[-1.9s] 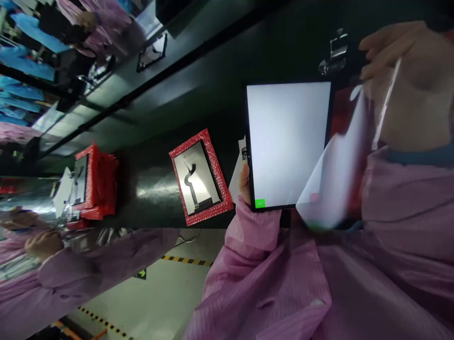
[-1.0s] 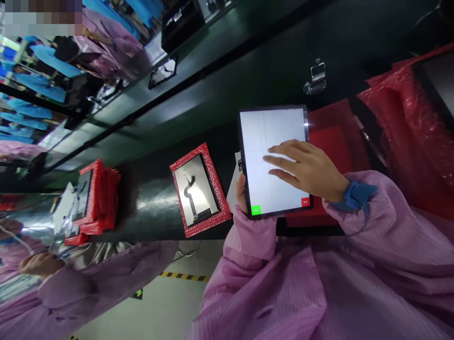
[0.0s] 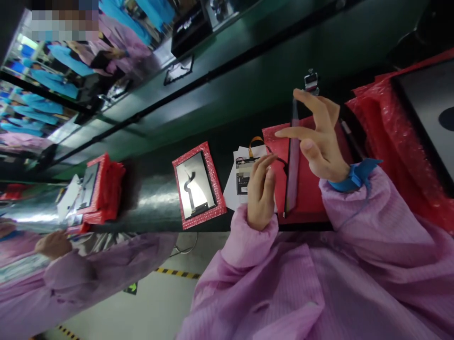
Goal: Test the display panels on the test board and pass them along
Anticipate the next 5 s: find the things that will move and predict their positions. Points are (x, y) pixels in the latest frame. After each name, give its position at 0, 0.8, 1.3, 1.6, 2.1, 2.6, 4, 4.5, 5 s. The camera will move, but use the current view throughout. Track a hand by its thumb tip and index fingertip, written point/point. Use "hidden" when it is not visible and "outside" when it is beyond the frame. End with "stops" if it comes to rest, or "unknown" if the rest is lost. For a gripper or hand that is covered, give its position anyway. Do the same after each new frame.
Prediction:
display panel with black flex cable: (292, 159) (300, 157) (311, 159) (315, 160) (310, 160) (310, 160) (313, 157) (299, 164) (157, 176)
red bubble-wrap sleeve: (305, 175) (305, 175) (305, 175) (305, 175) (305, 175) (305, 175) (302, 170) (294, 177) (163, 188)
orange test-board ribbon cable: (255, 142) (255, 142) (255, 142) (255, 142) (265, 162) (271, 167) (251, 138) stops
left hand: (270, 172)/(279, 156) (268, 194)/(265, 179) (279, 200)/(274, 178) (278, 201)/(278, 182) (269, 160)/(271, 159) (269, 165)/(270, 171) (302, 202)/(275, 169) (264, 195)/(260, 176) (149, 195)/(149, 194)
right hand: (304, 140)/(274, 136) (315, 147)/(293, 130) unknown

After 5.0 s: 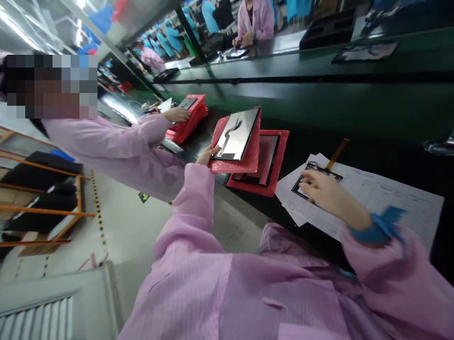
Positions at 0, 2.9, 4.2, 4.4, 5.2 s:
display panel with black flex cable: (238, 135) (249, 151) (262, 153) (265, 157) (265, 157)
red bubble-wrap sleeve: (234, 146) (244, 160) (258, 159) (261, 161) (261, 161)
display panel on red bubble wrap: (261, 162) (209, 145) (206, 136) (206, 136) hidden
left hand: (224, 145)/(223, 144) (198, 147)/(193, 147) (234, 161)/(240, 154) (239, 163)/(241, 156) (401, 309)/(434, 321)
right hand: (301, 182)/(299, 175) (235, 194)/(233, 194) (247, 192)/(245, 187) (252, 199)/(250, 195) outside

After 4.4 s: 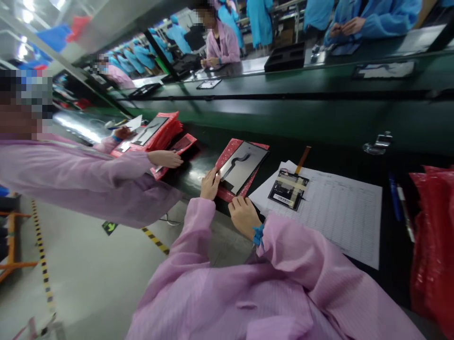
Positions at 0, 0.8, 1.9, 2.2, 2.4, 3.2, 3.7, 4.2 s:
display panel with black flex cable: hidden outside (360, 225) (348, 220) (346, 219) (351, 221) (342, 216) (338, 216)
red bubble-wrap sleeve: hidden outside (347, 230) (336, 224) (335, 223) (342, 225) (337, 223) (334, 222)
small metal folding magnifier: (378, 144) (378, 144) (385, 149) (370, 147) (369, 152) (375, 158) stops
left hand: (217, 176)/(218, 169) (364, 291)/(388, 295) (334, 234)/(327, 219) (328, 237)/(326, 223) (326, 236)/(324, 223) (319, 231)/(315, 217) (307, 213)/(305, 213) (314, 226)/(306, 213)
right hand: (232, 211)/(230, 208) outside (398, 166)/(409, 148) (371, 144)/(378, 130) (373, 152)/(376, 138) (376, 238)/(385, 229) (370, 237)/(371, 218) (383, 215)/(375, 201)

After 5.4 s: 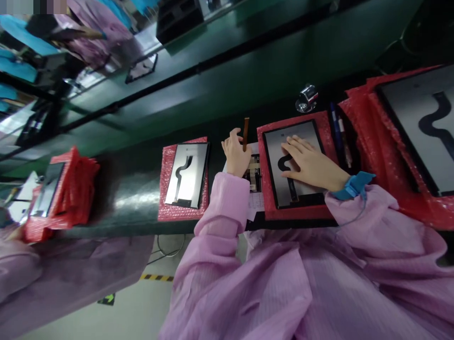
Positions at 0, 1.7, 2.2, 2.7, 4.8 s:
blue pen: (336, 127) (328, 190) (348, 189) (331, 190) outside
blue pen cap: hidden (300, 209) (276, 202) (273, 200) (273, 207)
left hand: (245, 147)/(241, 130) (305, 215)/(304, 219) (274, 207)/(278, 206) (272, 203)/(276, 201) (274, 210)/(276, 208)
right hand: (282, 171)/(281, 146) (301, 204)/(301, 211) (313, 179)/(322, 184) (303, 183)/(317, 197) outside/(446, 176)

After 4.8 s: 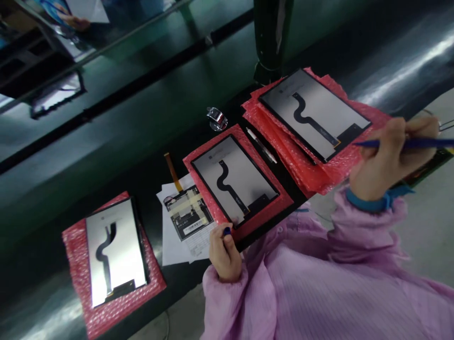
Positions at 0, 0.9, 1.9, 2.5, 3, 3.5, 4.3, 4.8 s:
blue pen: (406, 144) (267, 207) (245, 144) stops
blue pen cap: (226, 231) (240, 246) hidden hidden hidden hidden hidden hidden
orange test-board ribbon cable: (172, 172) (172, 172) (174, 175) (162, 166) (158, 169) (163, 178) (168, 177) (196, 187)
left hand: (227, 235)/(232, 229) (238, 245)/(232, 222) (179, 184)/(163, 169) (171, 174)/(151, 165) (169, 174)/(147, 164) (149, 182)/(160, 171) (159, 182)/(176, 177) (190, 187)/(194, 196)
right hand: (316, 136)/(318, 149) (231, 228)/(223, 239) (217, 173)/(213, 155) (216, 185)/(209, 171) (216, 179)/(205, 166) (201, 166)/(197, 173) (200, 194)/(210, 199) (201, 193)/(212, 197)

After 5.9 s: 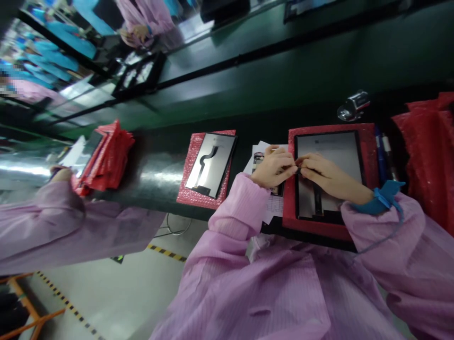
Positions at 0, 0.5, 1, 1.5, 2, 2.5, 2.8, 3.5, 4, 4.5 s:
display panel with black flex cable: (329, 178) (329, 178) (329, 178) (329, 178) (329, 178) (329, 178) (329, 178) (330, 176) (332, 177) (311, 174)
orange test-board ribbon cable: (296, 162) (300, 164) (301, 163) (291, 157) (282, 151) (282, 151) (282, 151) (282, 151) (282, 151) hidden
left hand: (299, 167)/(291, 174) (302, 169)/(298, 171) (300, 168)/(299, 168) (287, 155)/(290, 154) (316, 209)/(315, 197) (315, 211)/(315, 201) (314, 212)/(318, 206) (291, 198)/(285, 182) (310, 209)/(300, 187) (285, 181)/(291, 171)
right hand: (301, 171)/(300, 178) (302, 171)/(305, 176) (302, 170)/(304, 175) (302, 172)/(302, 175) (305, 162)/(303, 157) (309, 160)/(304, 156) (360, 173)/(350, 164) (360, 211)/(363, 195) (357, 213)/(365, 193) (353, 248)/(349, 196)

